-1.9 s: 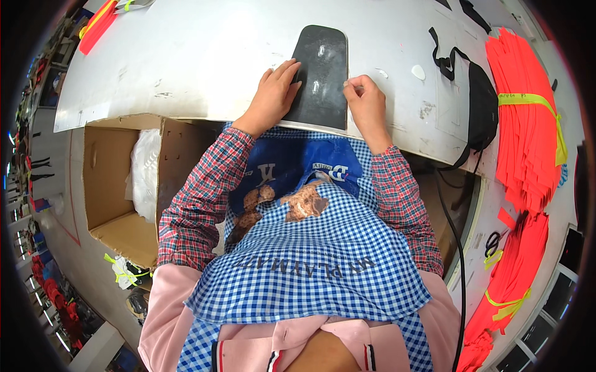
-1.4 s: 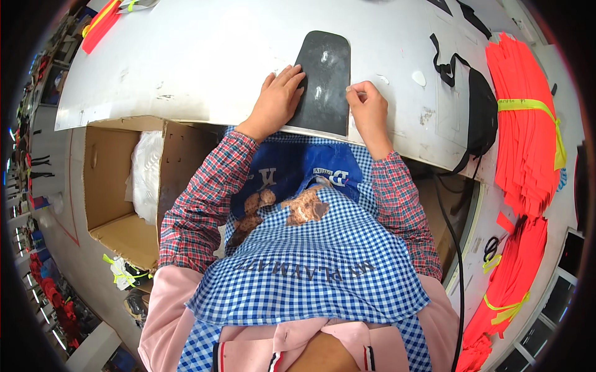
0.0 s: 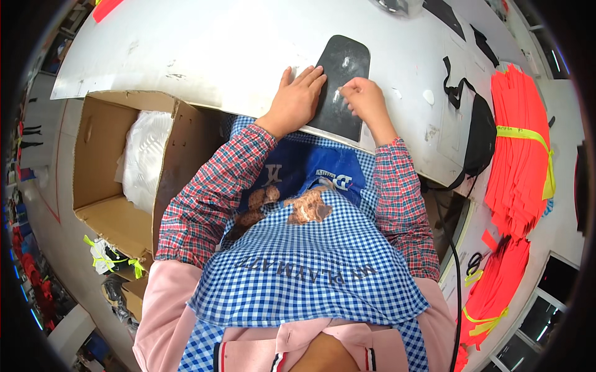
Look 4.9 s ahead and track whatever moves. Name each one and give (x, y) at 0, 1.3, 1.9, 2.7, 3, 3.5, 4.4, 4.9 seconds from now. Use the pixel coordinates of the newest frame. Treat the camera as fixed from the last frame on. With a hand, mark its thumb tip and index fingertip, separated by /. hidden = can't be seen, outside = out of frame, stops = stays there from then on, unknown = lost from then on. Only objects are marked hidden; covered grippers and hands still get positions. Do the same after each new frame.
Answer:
black template with two slots: (340, 88) (340, 88) (340, 88) (340, 88) (340, 81) (385, 82) (356, 99) (366, 97)
small white chalk piece: (341, 89) (346, 81) (337, 94) (358, 92) (351, 88) (389, 92) (369, 112) (373, 110)
right hand: (340, 90)/(344, 94) (347, 82)/(349, 86) (338, 98)/(342, 101) (359, 95)/(362, 98) (355, 88)/(358, 90) (389, 92)/(387, 93) (370, 115)/(363, 111) (377, 112)/(372, 109)

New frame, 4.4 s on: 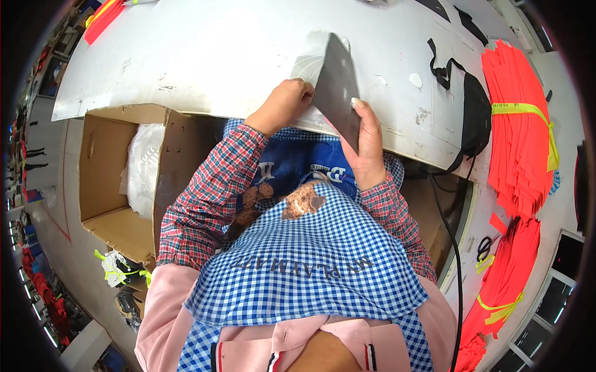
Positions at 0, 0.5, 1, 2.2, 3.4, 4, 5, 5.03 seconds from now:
black template with two slots: (338, 88) (348, 86) (343, 88) (342, 91) (320, 79) stops
small white chalk piece: (355, 101) (360, 99) (354, 100) (357, 103) (325, 87) (345, 97) (343, 92) (343, 92)
translucent plastic sheet: (309, 71) (309, 76) (188, 56) (150, 158) (142, 168) stops
left hand: (311, 96)/(313, 95) (323, 127)/(327, 109) (139, 77)/(149, 76) (153, 174)/(149, 170) (299, 123)/(299, 94) (292, 124)/(297, 99) (299, 96)/(292, 71) (301, 95)/(294, 69)
right hand: (356, 104)/(349, 101) (364, 101)/(358, 98) (356, 101)/(352, 100) (360, 101)/(353, 98) (327, 88)/(329, 90) (346, 98)/(349, 100) (344, 94)/(346, 94) (344, 93)/(347, 94)

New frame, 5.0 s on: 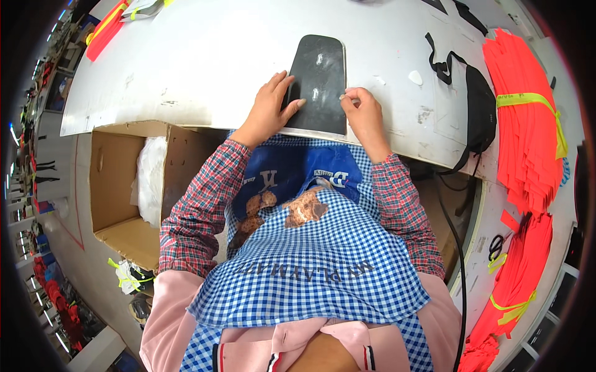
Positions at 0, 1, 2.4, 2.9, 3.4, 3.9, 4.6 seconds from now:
small white chalk piece: (342, 97) (342, 95) (319, 91) (329, 63) (325, 61) (326, 60) (320, 92)
left hand: (300, 103)/(292, 78) (307, 91)/(302, 70) stops
right hand: (343, 98)/(346, 98) (343, 96)/(346, 97) (320, 92)/(325, 93) (328, 63)/(332, 67) (323, 60)/(330, 64) (325, 61)/(329, 65) (320, 96)/(326, 97)

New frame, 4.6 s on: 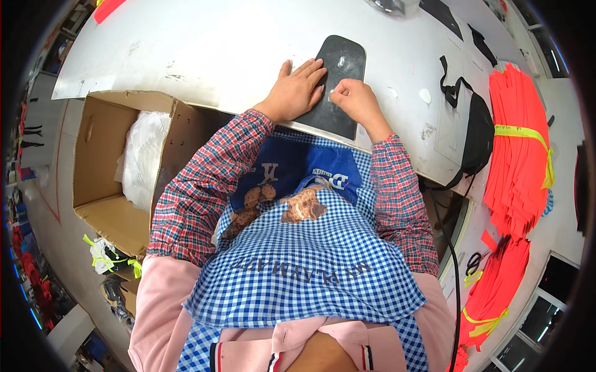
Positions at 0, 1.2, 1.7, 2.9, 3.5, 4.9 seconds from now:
black template with two slots: (335, 86) (336, 82) (344, 83) (340, 84) (352, 82) (353, 96)
small white chalk piece: (332, 92) (337, 94) (347, 92) (365, 88) (360, 86) (365, 112)
left hand: (320, 87)/(323, 69) (318, 85)/(321, 69) (300, 87)/(298, 77) (298, 92)/(295, 108) (296, 94)/(290, 94) (318, 102)/(318, 98)
right hand: (332, 96)/(337, 98) (340, 94)/(341, 97) (347, 93)/(347, 96) (365, 88)/(363, 89) (361, 88)/(361, 90) (369, 114)/(365, 113)

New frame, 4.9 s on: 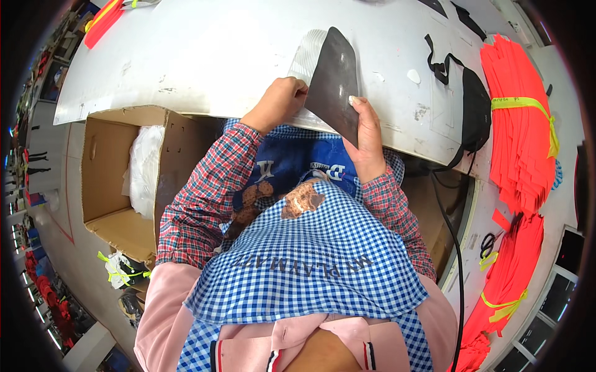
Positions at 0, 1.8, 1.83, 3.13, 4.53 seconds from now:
black template with two slots: (334, 84) (339, 87) (339, 86) (328, 88) (319, 78)
small white chalk piece: (352, 100) (353, 101) (353, 102) (346, 94) (344, 84)
translucent plastic sheet: (305, 71) (156, 164) (157, 163) (149, 168) (149, 168)
left hand: (305, 96)/(306, 92) (159, 170)/(152, 166) (150, 163)/(143, 158) (287, 116)/(291, 93) (292, 120)/(291, 101)
right hand: (356, 100)/(352, 100) (355, 100)/(348, 97) (356, 101)/(349, 97) (347, 95)/(347, 97) (344, 86)/(349, 88)

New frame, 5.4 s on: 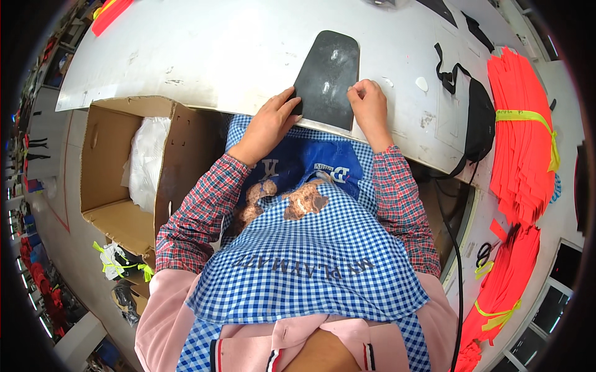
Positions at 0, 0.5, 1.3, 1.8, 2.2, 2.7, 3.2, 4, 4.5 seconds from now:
small white chalk piece: (350, 88) (351, 87) (346, 88) (346, 83) (330, 84) (329, 85) (330, 84) (339, 52) (336, 52)
left hand: (297, 118)/(298, 99) (297, 119)/(298, 99) (308, 83)/(313, 67) (309, 83)/(318, 68) (311, 82)/(320, 68) stops
right hand: (351, 90)/(355, 94) (351, 89)/(355, 92) (346, 90)/(350, 95) (347, 86)/(350, 89) (331, 84)/(335, 87) (330, 85)/(335, 87) (330, 83)/(334, 85) (339, 51)/(343, 54) (338, 50)/(343, 52)

